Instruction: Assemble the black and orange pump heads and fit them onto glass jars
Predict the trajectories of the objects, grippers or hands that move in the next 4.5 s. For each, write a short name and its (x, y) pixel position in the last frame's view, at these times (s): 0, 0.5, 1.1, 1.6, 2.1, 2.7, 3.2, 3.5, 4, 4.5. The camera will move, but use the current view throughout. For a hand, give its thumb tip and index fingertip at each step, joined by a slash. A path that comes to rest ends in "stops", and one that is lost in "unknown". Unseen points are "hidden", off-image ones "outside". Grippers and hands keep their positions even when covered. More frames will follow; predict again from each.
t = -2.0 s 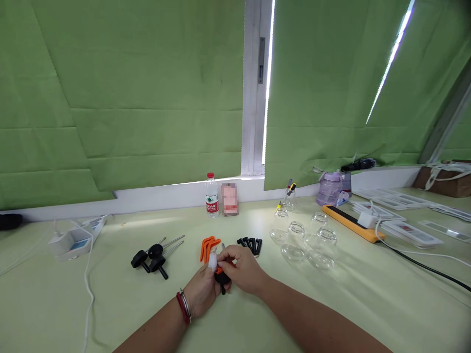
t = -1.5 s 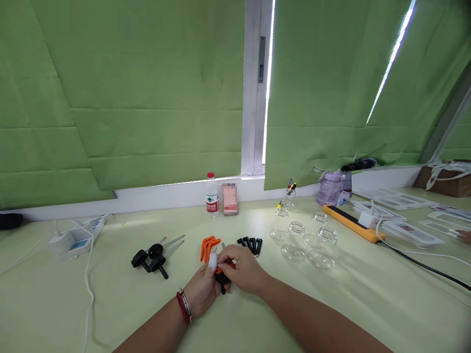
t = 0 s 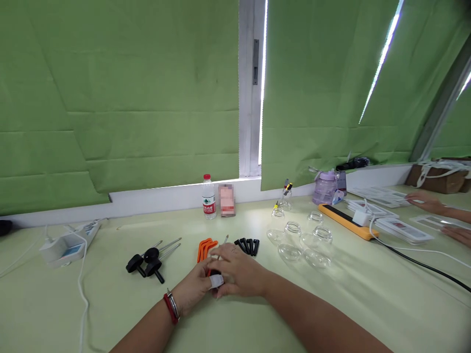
black pump head with orange lever: (216, 274) (210, 264) (204, 258) (201, 257) (202, 259) (200, 260) (202, 260) (201, 257) (208, 250) (211, 252)
black plastic nozzle: (256, 247) (255, 245) (257, 239) (229, 255) (223, 261) (222, 263) (220, 265) (220, 265) (222, 275) (226, 278)
left hand: (228, 280)/(230, 264) (219, 262)/(220, 259) (212, 252)/(213, 253) (207, 249)/(210, 248) (216, 263)/(211, 251) (216, 267)/(210, 253) (216, 267)/(209, 250) (210, 261)/(199, 243) (224, 278)/(208, 237) (228, 285)/(207, 236)
right hand: (217, 286)/(211, 268) (256, 239)/(258, 243) (261, 241)/(259, 243) (232, 255)/(232, 257) (226, 262)/(221, 259) (226, 264)/(220, 263) (226, 268)/(215, 263) (224, 269)/(213, 265) (219, 267)/(218, 263) (219, 266)/(218, 265)

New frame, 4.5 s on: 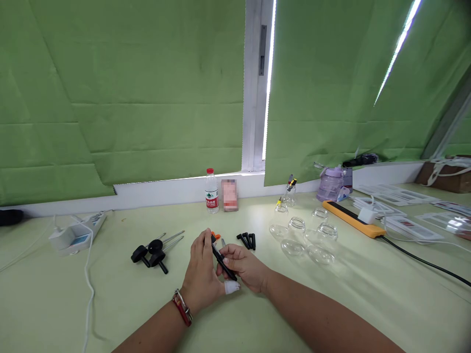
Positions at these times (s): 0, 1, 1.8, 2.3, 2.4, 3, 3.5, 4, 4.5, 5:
black pump head with orange lever: (214, 245) (216, 253) (219, 263) (219, 264) (218, 263) (219, 283) stops
black plastic nozzle: (228, 271) (227, 272) (227, 277) (227, 277) (226, 277) (217, 273) (218, 273) (218, 272) stops
small metal screw: hidden hidden hidden hidden hidden hidden (233, 247) (232, 246) (235, 247) (226, 256)
left hand: (231, 277)/(210, 229) (229, 274)/(216, 231) (228, 278)/(224, 238) (229, 278)/(225, 239) (229, 279)/(224, 238) (222, 265)/(228, 259) (223, 264)/(230, 263) (221, 258)/(229, 262) stops
right hand: (222, 259)/(220, 258) (221, 269)/(215, 256) (219, 272)/(216, 245) (218, 272)/(214, 246) (219, 269)/(215, 245) (236, 249)/(235, 252) (234, 251)/(234, 255) (234, 249)/(234, 252) (238, 250)/(234, 251) (226, 258)/(225, 255)

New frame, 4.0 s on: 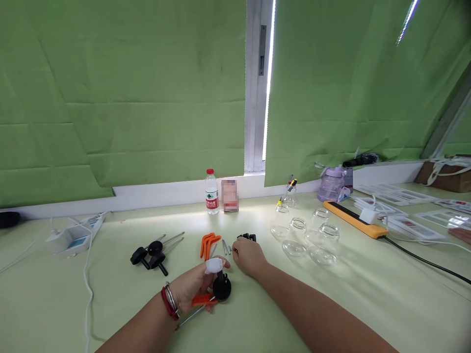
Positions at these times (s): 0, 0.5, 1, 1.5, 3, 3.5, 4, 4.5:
small metal screw: (233, 248) (236, 249) (227, 259) (223, 269) stops
right hand: (235, 250)/(235, 254) (239, 252)/(236, 253) (228, 260)/(227, 257) (225, 279)/(223, 272) (227, 284)/(226, 269) stops

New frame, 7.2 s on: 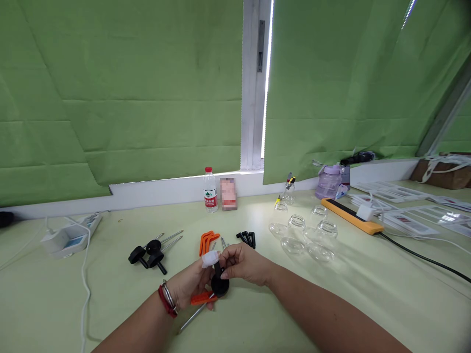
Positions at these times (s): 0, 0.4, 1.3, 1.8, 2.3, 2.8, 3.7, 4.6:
black pump head with orange lever: (220, 284) (219, 285) (214, 247) (199, 251) (178, 250) (180, 255) (174, 255) (174, 255)
black plastic nozzle: (217, 269) (216, 268) (218, 274) (218, 259) (195, 259) (195, 263) (188, 264) (188, 264)
black pump head with metal tube: (155, 259) (155, 259) (155, 259) (155, 259) (155, 259) (155, 259) hidden (141, 257)
left hand: (220, 253)/(227, 269) (218, 249)/(231, 268) (228, 282)/(217, 238) (213, 244)/(202, 233) (184, 241)/(183, 238) (183, 246)/(185, 245) (161, 249)/(160, 247) (161, 247)/(157, 235)
right hand: (224, 281)/(222, 267) (223, 279)/(221, 266) (220, 263)/(205, 265) (229, 270)/(213, 273) (222, 280)/(213, 284) (220, 286)/(216, 289) (221, 287)/(219, 290) (217, 260)/(214, 257)

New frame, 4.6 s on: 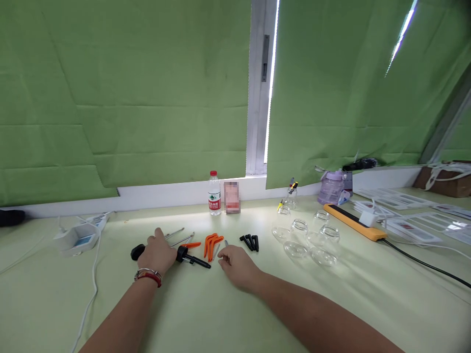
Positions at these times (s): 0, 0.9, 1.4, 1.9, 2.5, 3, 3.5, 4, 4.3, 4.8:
black pump head with metal tube: (157, 253) (176, 237) (180, 237) (185, 241) (208, 251) (214, 251) (216, 253) (222, 255) (225, 257) (227, 261)
orange plastic lever: (214, 242) (212, 244) (212, 244) (220, 229) (249, 241) (245, 245) (241, 250) (239, 252) (236, 255) (233, 264)
left hand: (168, 246)/(164, 235) (185, 234)/(180, 231) (190, 234)/(184, 231) (193, 238)/(188, 232) (219, 253)/(212, 248) (224, 256)/(215, 251) (227, 258)/(219, 251) (231, 265)/(225, 252) (234, 269)/(228, 254) (236, 280)/(232, 259)
right hand: (222, 261)/(219, 258) (214, 249)/(215, 245) (211, 249)/(212, 245) (220, 238)/(222, 241) (252, 246)/(252, 249) (249, 250)/(248, 253) (247, 254)/(247, 256) (247, 256)/(247, 258) (245, 258)/(245, 260) (245, 264)/(243, 265)

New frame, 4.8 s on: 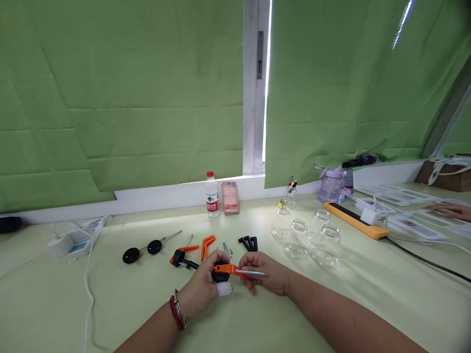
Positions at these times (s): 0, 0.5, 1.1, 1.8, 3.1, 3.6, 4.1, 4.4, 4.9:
black pump head with metal tube: (220, 272) (222, 277) (201, 253) (202, 255) (229, 277) (233, 280) (230, 279) (230, 276) (227, 280)
orange plastic lever: (230, 270) (231, 272) (214, 246) (214, 248) (236, 268) (233, 271) (227, 273) (225, 273) (224, 280)
thin metal pin: (225, 248) (225, 248) (225, 248) (225, 270) (232, 269) (231, 267) hidden hidden hidden
left hand: (233, 287)/(229, 264) (223, 261)/(230, 261) (199, 242)/(205, 242) (200, 243)/(206, 244) (227, 259)/(233, 266) (228, 261)/(236, 268) (226, 260)/(233, 265) (225, 257)/(231, 263) (243, 288)/(243, 279)
right hand: (242, 269)/(241, 270) (241, 272)/(241, 273) (236, 262)/(229, 260) (238, 286)/(234, 290) (233, 253)/(232, 250) (230, 255)/(231, 255) (229, 266)/(225, 270) (228, 283)/(220, 276) (238, 287)/(225, 283)

